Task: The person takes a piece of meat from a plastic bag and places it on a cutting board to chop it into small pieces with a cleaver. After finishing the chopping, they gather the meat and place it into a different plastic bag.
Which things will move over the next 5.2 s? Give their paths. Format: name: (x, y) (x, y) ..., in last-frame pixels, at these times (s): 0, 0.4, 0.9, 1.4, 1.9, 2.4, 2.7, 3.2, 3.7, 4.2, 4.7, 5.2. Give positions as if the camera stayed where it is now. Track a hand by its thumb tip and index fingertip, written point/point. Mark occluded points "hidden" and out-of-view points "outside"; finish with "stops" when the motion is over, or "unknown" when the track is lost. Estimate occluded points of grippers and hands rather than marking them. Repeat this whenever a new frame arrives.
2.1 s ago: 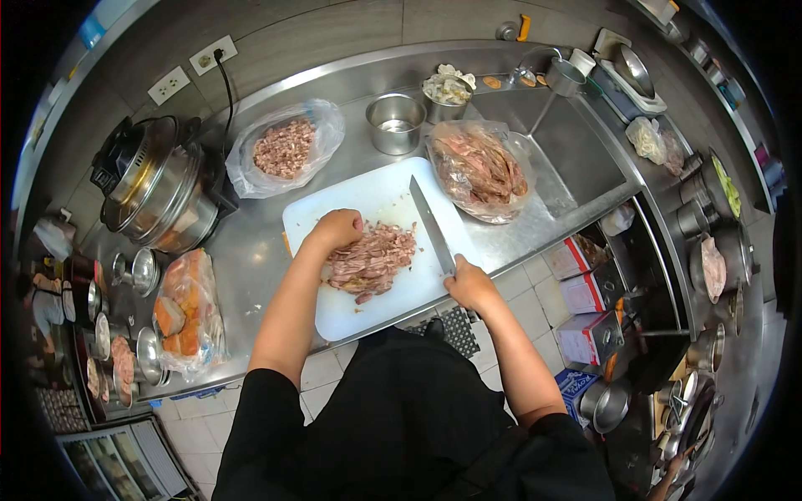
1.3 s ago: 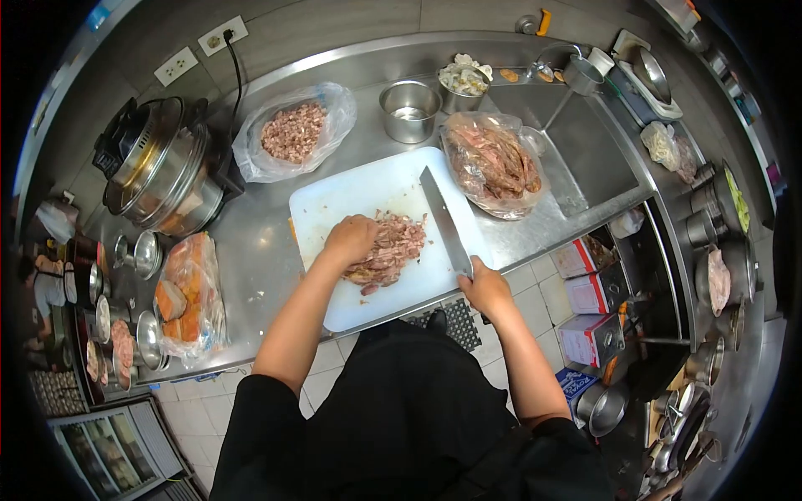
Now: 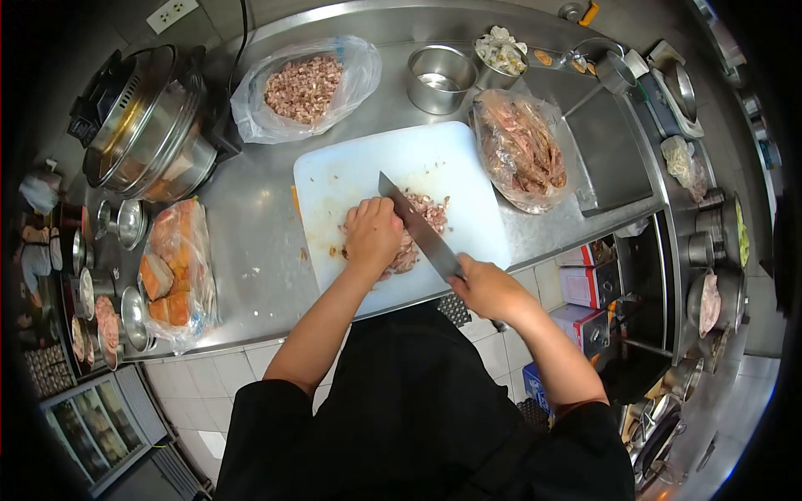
steel cleaver: (422, 232) (422, 228) (403, 208) (420, 238) (422, 241) (440, 197) (472, 199) (464, 198) (465, 199) (429, 232) (395, 213) (391, 206)
left hand: (393, 216)/(390, 212) (392, 218)/(388, 213) (386, 215)/(381, 210) (383, 218)/(380, 211) (383, 219)/(380, 212) (395, 217)/(374, 194) (418, 260)/(395, 214) (414, 246)/(387, 204) (390, 189)/(389, 182) (379, 216)/(376, 210) stops
right hand: (453, 282)/(461, 274) (457, 275)/(465, 266) (425, 263)/(433, 246) (466, 292)/(471, 279) (462, 293)/(467, 274) (461, 258)/(466, 236) (484, 256)/(488, 240) (486, 254)/(488, 233) (485, 257)/(488, 241) (467, 293)/(475, 274) (426, 267)/(430, 251) (421, 259)/(425, 239)

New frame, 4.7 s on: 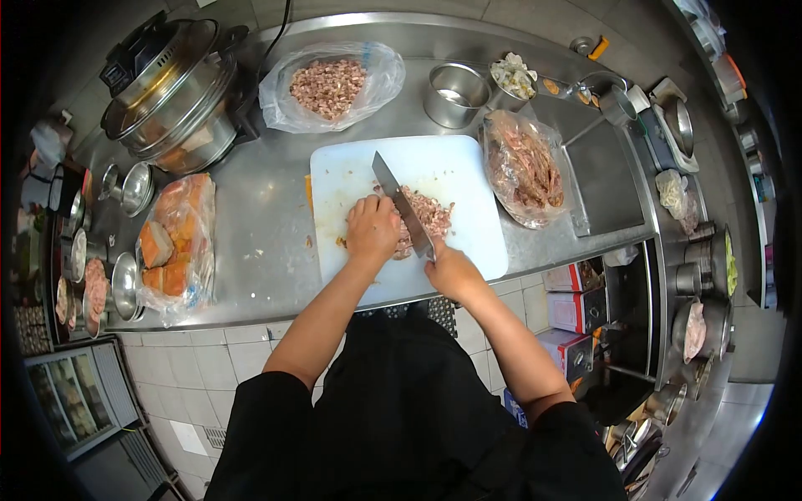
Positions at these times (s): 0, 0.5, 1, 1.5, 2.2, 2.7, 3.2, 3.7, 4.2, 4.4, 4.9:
steel cleaver: (405, 210) (402, 203) (405, 209) (401, 203) (397, 210) (389, 200) (401, 231) (406, 241) (412, 207) (425, 209) (400, 237)
left hand: (393, 216)/(388, 208) (392, 217)/(388, 210) (392, 215)/(388, 209) (389, 210)/(383, 203) (387, 216)/(383, 209) (386, 216)/(382, 207) (382, 219)/(378, 211) (382, 220)/(379, 214) (369, 196)/(366, 193) (371, 196)/(367, 197) (375, 219)/(373, 211)
right hand: (429, 264)/(433, 250) (426, 255)/(430, 238) (429, 261)/(434, 244) (410, 254)/(418, 242) (427, 255)/(429, 241) (405, 252)/(409, 238) (429, 286)/(431, 276) (436, 299)/(436, 284) (424, 262)/(426, 251) (436, 268)/(437, 255) (427, 288)/(428, 272)

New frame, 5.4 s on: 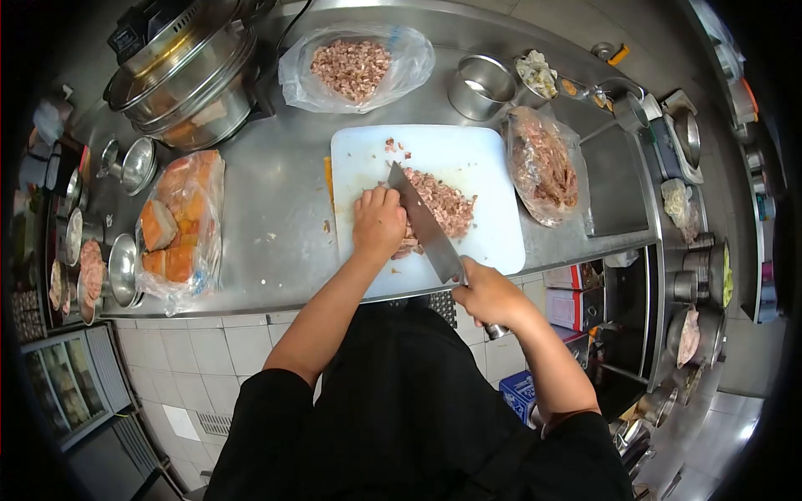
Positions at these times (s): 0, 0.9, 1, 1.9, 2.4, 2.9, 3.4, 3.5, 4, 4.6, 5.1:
steel cleaver: (429, 232) (401, 189) (411, 197) (411, 240) (406, 224) (391, 207) (381, 206) (388, 219) (385, 230) (367, 214) (360, 215)
left hand: (399, 208)/(395, 201) (390, 208)/(388, 200) (387, 209)/(386, 200) (383, 217)/(383, 207) (377, 217)/(376, 208) (368, 220)/(369, 214) (368, 225)/(369, 218) (366, 228)/(367, 220) (366, 231)/(365, 226) (363, 234)/(363, 228) (351, 249)/(351, 246)
right hand: (457, 291)/(454, 276) (420, 242)/(422, 230) (436, 253)/(436, 238) (437, 303)/(441, 291) (435, 283)/(436, 266) (414, 261)/(415, 247) (403, 259)/(409, 244) (412, 282)/(417, 265) (412, 285)/(415, 274) (394, 275)/(396, 266) (389, 269)/(391, 253)

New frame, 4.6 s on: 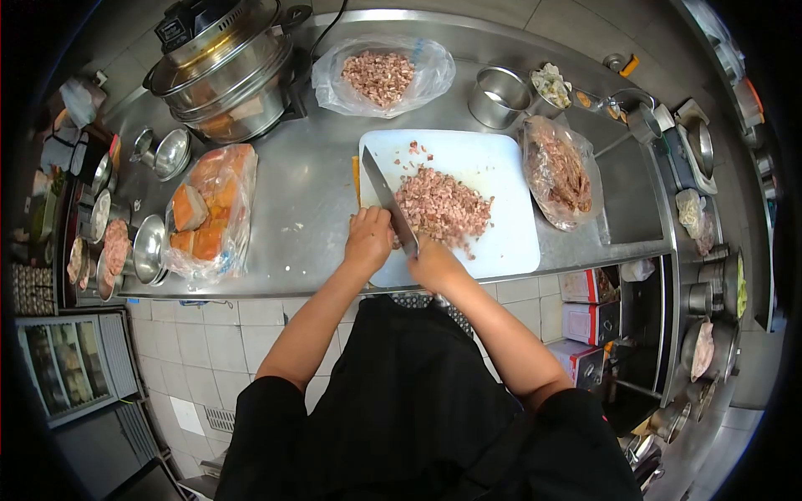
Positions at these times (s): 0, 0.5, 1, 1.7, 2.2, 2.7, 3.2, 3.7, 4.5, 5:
steel cleaver: (391, 207) (384, 207) (378, 201) (515, 223) (491, 221) (468, 249) (469, 231) (468, 153) (444, 196) (517, 239)
pile of chopped meat: (442, 209) (442, 209) (442, 209) (447, 211) (459, 204) (462, 197) (465, 177) (383, 63) (436, 210) (457, 215)
left hand: (386, 227)/(386, 221) (374, 240)/(375, 237) (371, 244)/(371, 241) (442, 250)/(419, 191) (480, 241)/(456, 189) (480, 226)/(473, 197) (472, 192)/(471, 168) (406, 54)/(401, 42) (417, 215)/(398, 193) (477, 222)/(463, 196)
right hand: (414, 265)/(416, 258) (409, 259)/(412, 245) (403, 255)/(404, 239) (511, 276)/(517, 267) (496, 268)/(496, 262) (476, 292)/(473, 284) (480, 274)/(478, 268) (490, 207)/(487, 207) (488, 232)/(483, 228) (520, 285)/(521, 284)

